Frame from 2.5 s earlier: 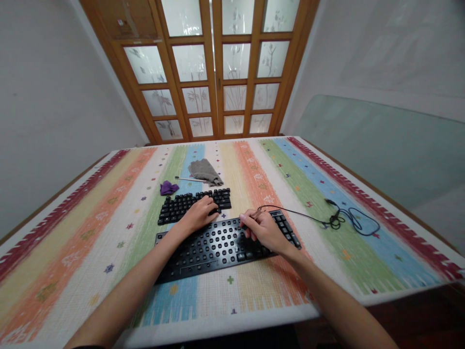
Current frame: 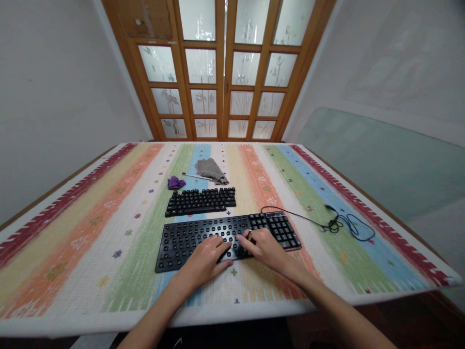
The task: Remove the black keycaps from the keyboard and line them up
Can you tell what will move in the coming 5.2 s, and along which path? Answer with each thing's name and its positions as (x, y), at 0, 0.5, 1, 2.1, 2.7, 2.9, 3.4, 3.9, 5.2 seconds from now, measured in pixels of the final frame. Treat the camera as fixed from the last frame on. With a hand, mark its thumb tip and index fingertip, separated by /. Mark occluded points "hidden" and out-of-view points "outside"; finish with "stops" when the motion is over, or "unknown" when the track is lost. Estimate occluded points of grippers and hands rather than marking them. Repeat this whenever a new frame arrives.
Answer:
wire keycap puller: (249, 236) (251, 217) (257, 217) (262, 214) stops
black keycap: hidden (246, 240) (236, 239) (232, 209) (231, 210) (230, 210) (228, 208) stops
left hand: (231, 261)/(233, 246) (232, 260)/(232, 248) (244, 249)/(240, 244) (229, 213)/(229, 211) (228, 213)/(226, 211) (228, 213)/(229, 209) (231, 211)/(231, 211) (229, 210)/(228, 210) (230, 210)/(232, 206)
right hand: (237, 237)/(245, 252) (239, 221)/(246, 238) (242, 221)/(248, 236) (248, 216)/(258, 235) stops

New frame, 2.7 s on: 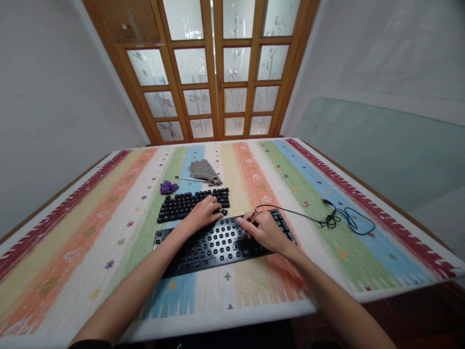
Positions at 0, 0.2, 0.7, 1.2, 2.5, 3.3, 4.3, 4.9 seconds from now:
wire keycap puller: (253, 216) (253, 216) (253, 217) (254, 217) (254, 217) (271, 233) (257, 245) (240, 241)
left hand: (222, 215)/(220, 213) (221, 215)/(223, 211) (224, 213)/(225, 212) (223, 211)/(222, 212) (223, 211)/(226, 208) (199, 230)/(200, 228) (235, 263)/(236, 251) (228, 267)/(227, 258)
right hand: (237, 219)/(250, 238) (237, 220)/(250, 239) (238, 220)/(250, 239) (238, 220)/(250, 239) (239, 220)/(251, 239) (257, 234)/(263, 251) (245, 243)/(250, 257) (229, 243)/(236, 259)

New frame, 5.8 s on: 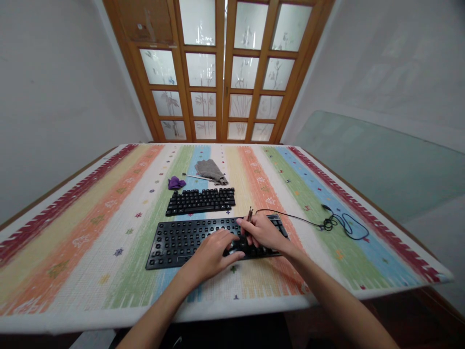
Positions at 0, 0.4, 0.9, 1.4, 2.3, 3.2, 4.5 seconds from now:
wire keycap puller: (249, 215) (253, 217) (267, 214) (274, 215) (277, 214) (262, 208) (249, 196)
black keycap: (243, 240) (229, 239) (236, 208) stops
left hand: (241, 255)/(238, 246) (239, 246)/(235, 244) (235, 212)/(233, 210) (233, 209)/(231, 210) (234, 209)/(235, 211) (237, 237)/(237, 231) (237, 241)/(239, 232)
right hand: (236, 222)/(244, 237) (239, 222)/(247, 238) (252, 216)/(258, 230) (260, 215)/(265, 232) (262, 215)/(267, 230) (250, 210)/(252, 217) (240, 199)/(243, 211)

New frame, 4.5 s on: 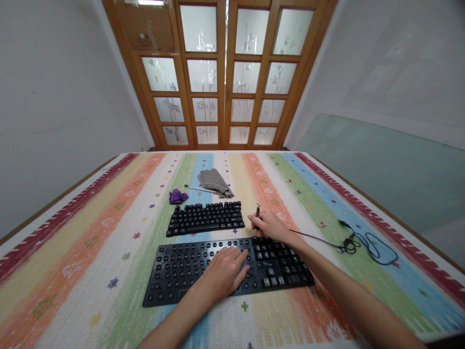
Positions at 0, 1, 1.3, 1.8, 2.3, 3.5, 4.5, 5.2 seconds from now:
wire keycap puller: (258, 213) (271, 220) (283, 216) (297, 221) (281, 226) (263, 208) (272, 194) (285, 213)
black keycap: (258, 238) (257, 242) (257, 228) (250, 202) (247, 202) (248, 200) hidden hidden
black keycap: hidden hidden hidden hidden hidden (265, 235) (261, 204) (257, 199)
left hand: (247, 268)/(248, 256) (256, 251)/(252, 248) (256, 233)/(253, 231) (248, 206)/(249, 203) (245, 204)/(245, 202) (245, 203)/(246, 201) (260, 207)/(258, 205) (253, 202)/(254, 199)
right hand: (249, 217)/(252, 230) (255, 223)/(260, 238) (268, 216)/(269, 232) (281, 219)/(280, 235) (268, 224)/(271, 238) (254, 211)/(258, 225) (263, 192)/(264, 203) (271, 211)/(272, 224)

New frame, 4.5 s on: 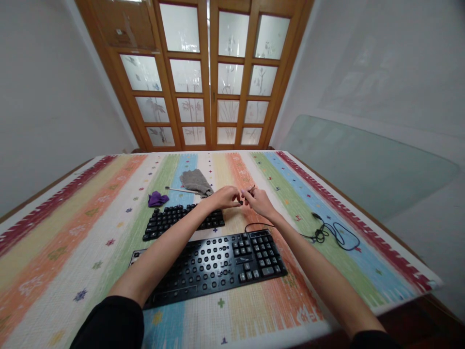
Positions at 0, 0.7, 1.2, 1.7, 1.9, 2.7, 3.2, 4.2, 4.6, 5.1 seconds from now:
wire keycap puller: (250, 192) (261, 210) (257, 222) (245, 212) (246, 208) (247, 189) (244, 189) (248, 185) (249, 186) (253, 187)
black keycap: (240, 203) (238, 198) stops
black keycap: hidden hidden hidden (248, 234) (247, 233) (241, 200) stops
left hand: (240, 205)/(238, 203) (234, 201)/(235, 198) (230, 198)/(231, 196) (230, 198)/(232, 196) (230, 200)/(231, 198) (231, 201)/(232, 199) (232, 202)/(232, 198) (238, 199)/(237, 197) stops
right hand: (241, 191)/(243, 202) (248, 208)/(250, 221) (245, 221)/(250, 237) (237, 216)/(243, 230) (237, 211)/(242, 225) (241, 189)/(241, 198) (238, 188)/(238, 196) (241, 185)/(244, 197) (243, 187)/(243, 196) (246, 187)/(247, 197)

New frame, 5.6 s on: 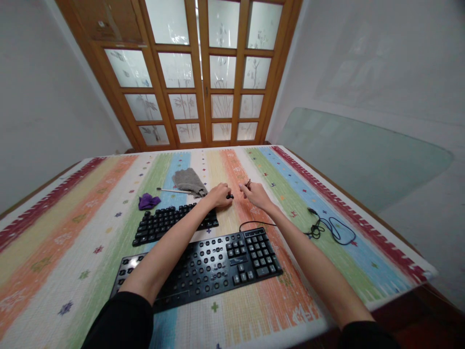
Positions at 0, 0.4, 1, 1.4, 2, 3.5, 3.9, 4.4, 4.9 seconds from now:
wire keycap puller: (247, 185) (249, 185) (248, 221) (243, 230) (229, 217) (252, 214) (251, 226) (249, 226) (235, 217)
black keycap: hidden hidden hidden hidden (230, 245) (223, 204) stops
left hand: (230, 199)/(229, 198) (227, 201)/(229, 196) (209, 207)/(212, 205) (214, 245)/(216, 241) (214, 253)/(216, 246) (223, 206)/(223, 205) (223, 205)/(222, 205) (222, 205)/(221, 205) (220, 223)/(220, 226)
right hand: (240, 186)/(242, 195) (241, 185)/(243, 197) (234, 224)/(242, 238) (228, 233)/(236, 248) (222, 223)/(227, 238) (238, 215)/(242, 230) (236, 228)/(245, 243) (234, 228)/(240, 243) (228, 223)/(232, 238)

